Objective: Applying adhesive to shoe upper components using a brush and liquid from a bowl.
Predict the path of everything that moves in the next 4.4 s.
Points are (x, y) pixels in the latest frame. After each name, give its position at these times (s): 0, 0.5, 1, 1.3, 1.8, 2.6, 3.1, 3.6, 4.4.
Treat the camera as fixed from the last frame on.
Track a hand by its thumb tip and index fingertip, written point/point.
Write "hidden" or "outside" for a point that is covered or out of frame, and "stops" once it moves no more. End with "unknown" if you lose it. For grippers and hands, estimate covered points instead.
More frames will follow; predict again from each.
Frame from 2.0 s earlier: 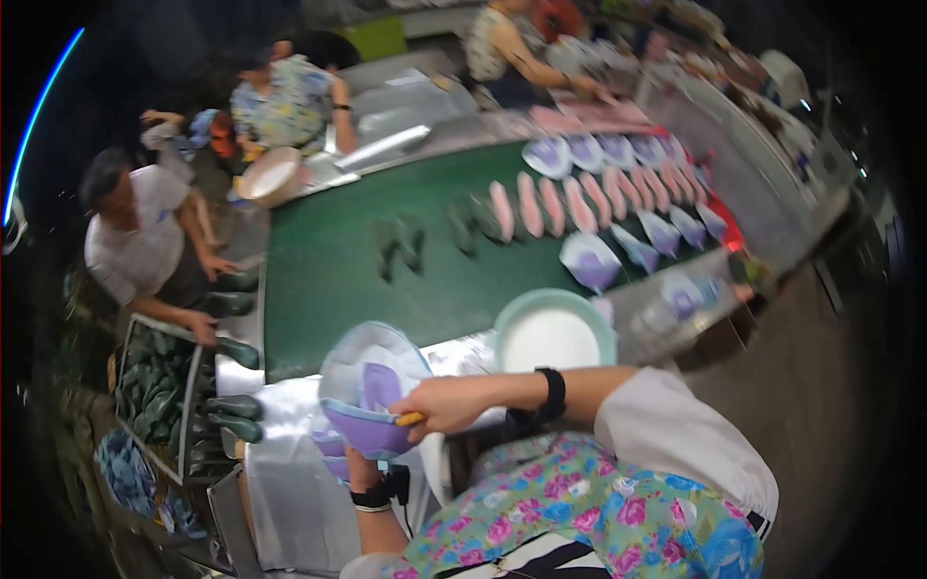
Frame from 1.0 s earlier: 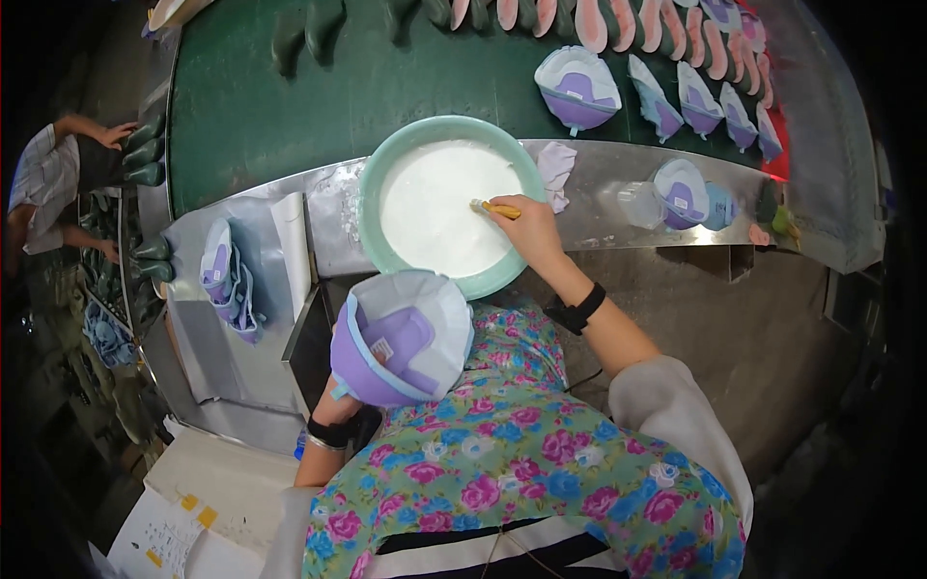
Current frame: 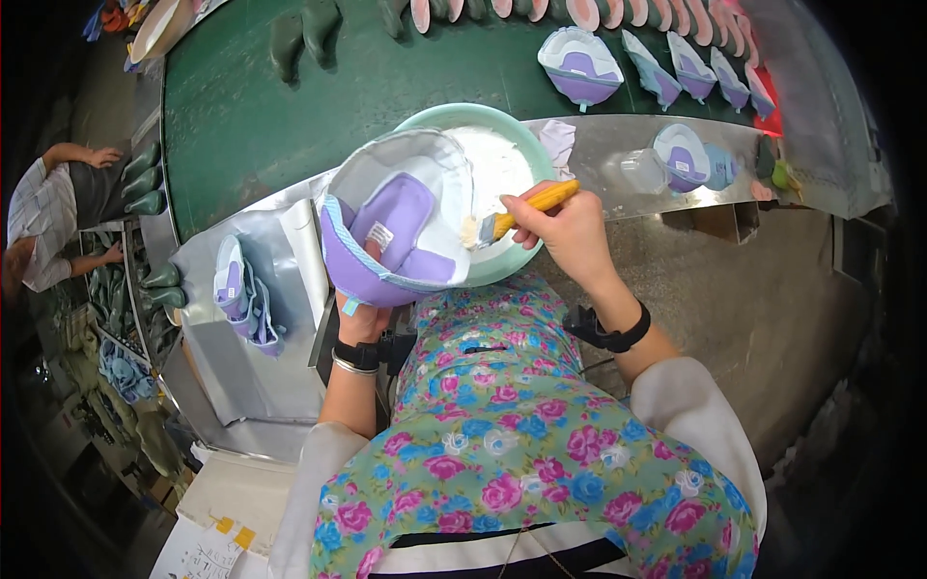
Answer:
yellow-handled glue brush: (521, 211) (544, 166) (488, 178) (590, 174) (500, 65) (348, 215) (266, 275) (230, 305) (502, 195)
purple and blue shoe upper: (397, 220) (391, 219) (476, 276) (441, 209) (475, 46) (566, 56) stops
purple and blue shoe upper: (230, 276) (230, 276) (230, 276) (230, 276) (230, 276) (284, 261) (272, 256) (236, 263) (408, 323)
left hand: (374, 252)/(368, 231) (352, 238)/(355, 219) (436, 259)/(451, 265) (395, 209)/(408, 196) (373, 133)/(345, 102) (252, 282)/(241, 283) (241, 289)/(255, 280) (236, 290)/(228, 266) (379, 350)/(372, 326)
right hand: (510, 206)/(517, 213) (535, 164)/(540, 164) (482, 193)/(483, 188) (583, 142)/(580, 155) (494, 90)/(490, 70) (351, 224)/(343, 214) (270, 292)/(272, 277) (233, 333)/(239, 310) (497, 199)/(500, 192)

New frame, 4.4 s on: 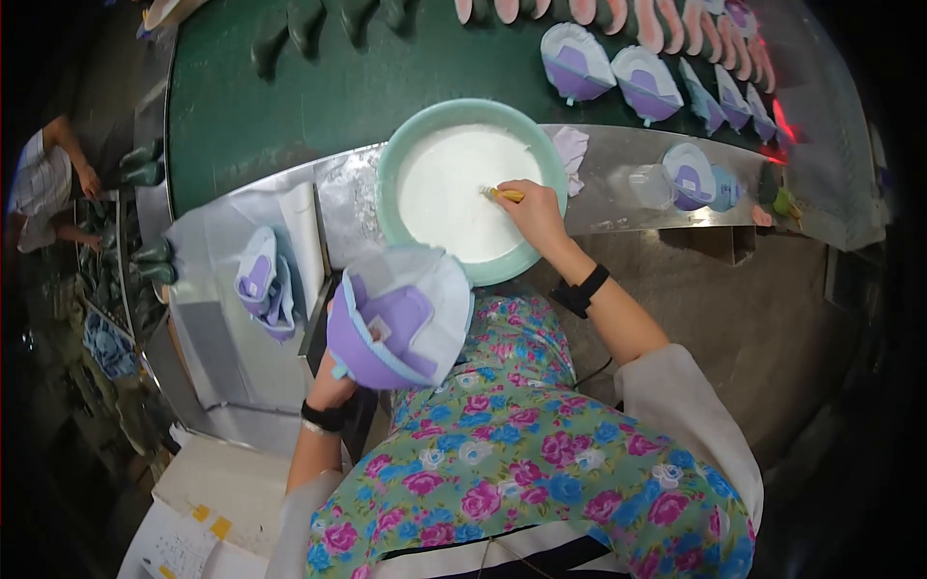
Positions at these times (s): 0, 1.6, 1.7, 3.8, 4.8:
yellow-handled glue brush: (505, 194) (376, 251) (369, 240) (401, 176) (254, 249)
purple and blue shoe upper: (400, 317) (438, 283) (441, 282) (555, 66) (555, 66)
purple and blue shoe upper: (259, 272) (259, 272) (259, 272) (274, 264) (244, 240)
left hand: (368, 343)/(362, 318) (373, 252)/(399, 245) (381, 261)/(404, 251) (253, 282)/(250, 276) (280, 268)/(272, 260)
right hand: (500, 197)/(503, 191) (389, 267)/(384, 247) (386, 260)/(383, 241) (399, 181)/(391, 171) (255, 264)/(263, 253)

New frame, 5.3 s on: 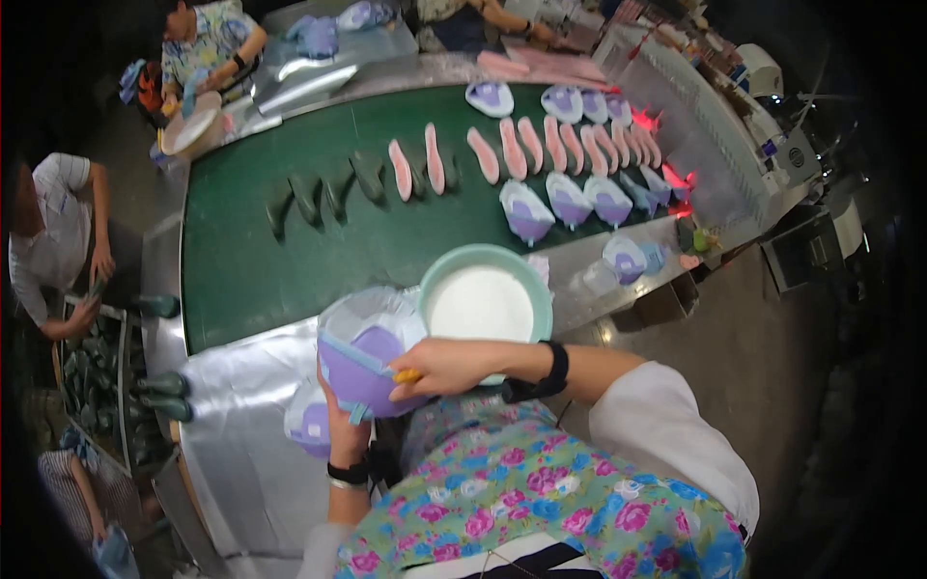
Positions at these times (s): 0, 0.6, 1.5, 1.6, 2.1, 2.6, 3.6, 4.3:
yellow-handled glue brush: (406, 376) (519, 302) (519, 291) (517, 294) (522, 258) (490, 261) (438, 217) (460, 231)
purple and blue shoe upper: (371, 352) (478, 407) (430, 333) (421, 322) (415, 322) (476, 351) (415, 226) (458, 231)
left hand: (363, 390)/(334, 358) (473, 430)/(457, 401) (417, 358)/(410, 340) (405, 348)/(397, 330) (394, 332)/(391, 319) (451, 347)/(457, 338) (350, 271)/(313, 265) (239, 433)/(220, 432)
right hand: (398, 399)/(411, 382) (512, 305)/(514, 306) (509, 287)/(514, 295) (508, 288)/(514, 299) (515, 257)/(519, 260) (487, 260)/(488, 262) (438, 236)/(434, 224) (464, 236)/(456, 227)

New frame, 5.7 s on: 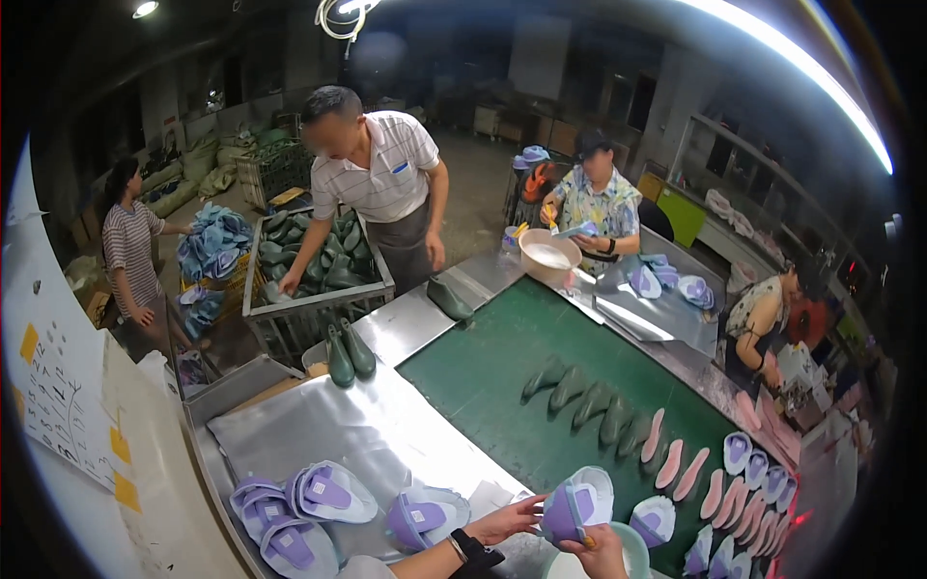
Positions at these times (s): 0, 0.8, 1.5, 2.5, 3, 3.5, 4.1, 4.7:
yellow-handled glue brush: (588, 540) outside outside outside outside (669, 573) outside (687, 573)
purple and blue shoe upper: (578, 508) (575, 569) outside outside outside outside (606, 557) outside
left hand: (542, 517)/(552, 497) (559, 565)/(567, 557) outside outside outside outside/(578, 575) (580, 565)/(584, 554) outside/(610, 568)
right hand: (557, 546)/(565, 534) outside outside outside outside/(626, 577) (667, 576)/(669, 570) outside outside/(682, 573)

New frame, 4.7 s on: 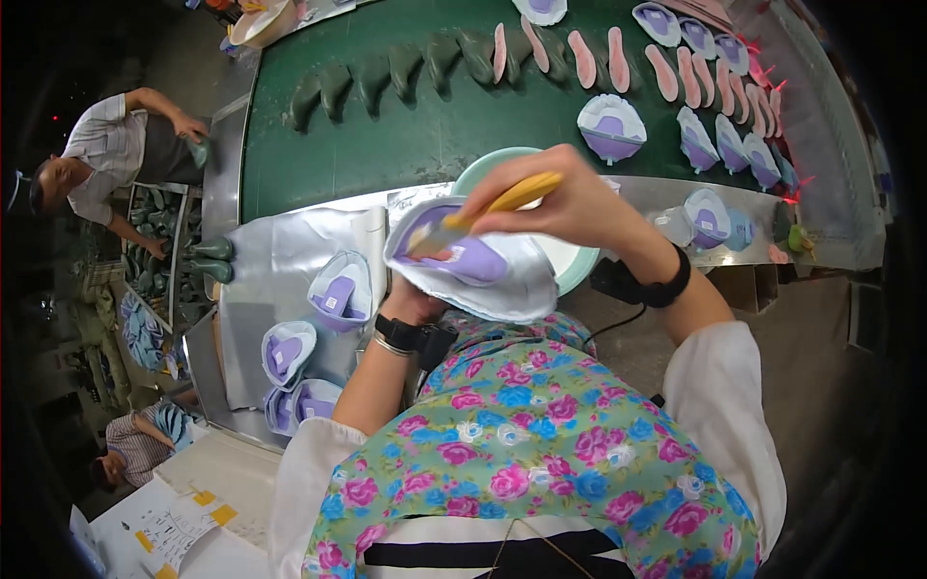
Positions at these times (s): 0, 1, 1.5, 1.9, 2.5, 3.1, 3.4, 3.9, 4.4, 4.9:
yellow-handled glue brush: (488, 210) (493, 104) (526, 118) (579, 130) (383, 250) (507, 250) (587, 218) (555, 220) (543, 188) (563, 235)
purple and blue shoe upper: (469, 261) (449, 96) (508, 101) (568, 112) (584, 112) stops
purple and blue shoe upper: (340, 289) (340, 289) (340, 289) (340, 289) (355, 183) (415, 283) (450, 339) (455, 313) (494, 266) (455, 204)
left hand: (444, 251)/(456, 226) (440, 136)/(403, 109) (266, 276)/(248, 288) (331, 319)/(309, 318) (347, 211)/(329, 196) (402, 289)/(405, 262) (441, 354)/(446, 321) (432, 342)/(426, 317) (453, 277)/(460, 253) (429, 227)/(424, 205)
right hand: (486, 230)/(476, 214) (478, 124)/(478, 104) (531, 136)/(532, 123) (572, 134)/(573, 130) (384, 257)/(371, 222) (478, 261)/(482, 250) (575, 211)/(588, 222) (551, 223)/(551, 217) (541, 199)/(536, 185) (554, 233)/(558, 239)

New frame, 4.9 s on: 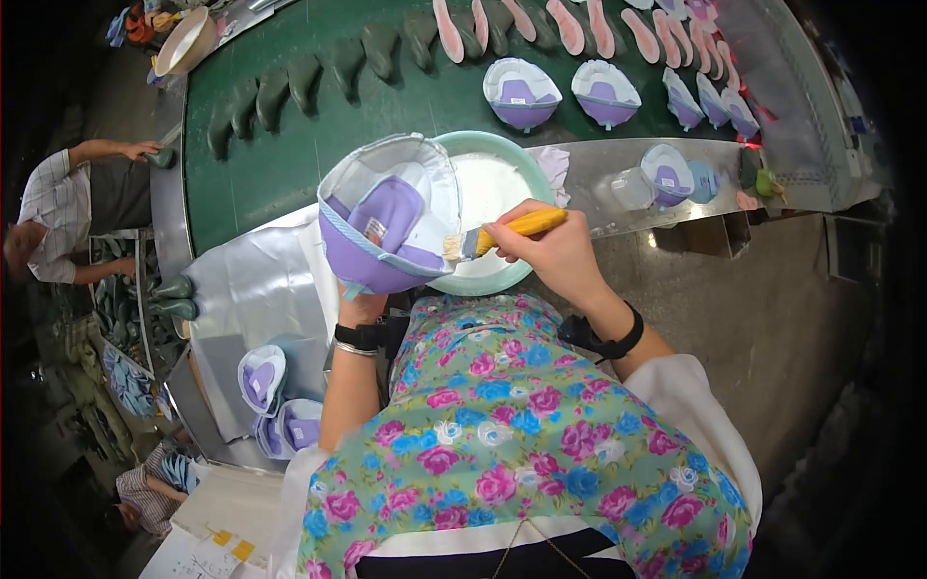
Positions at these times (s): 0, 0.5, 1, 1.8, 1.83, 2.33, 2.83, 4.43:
yellow-handled glue brush: (504, 232) (508, 220) (479, 189) (510, 115) (496, 106) (469, 84) (465, 103) (314, 310)
purple and blue shoe upper: (388, 214) (378, 218) (385, 263) (391, 174) (388, 158) (428, 73) (429, 97) (427, 104)
purple and blue shoe upper: (262, 378) (262, 378) (262, 378) (262, 378) (262, 378) (262, 378) (289, 367) (263, 300)
left hand: (368, 241)/(361, 217) (367, 245)/(359, 225) (368, 265)/(376, 239) (378, 211)/(374, 186) (379, 200)/(370, 174) (288, 283)/(264, 281) (274, 382)/(260, 380) (283, 292)/(276, 261)
right hand: (493, 232)/(500, 235) (502, 221)/(502, 213) (478, 202)/(470, 192) (488, 126)/(485, 129) (471, 123)/(469, 123) (465, 101)/(462, 88) (454, 110)/(456, 106) (312, 337)/(317, 319)

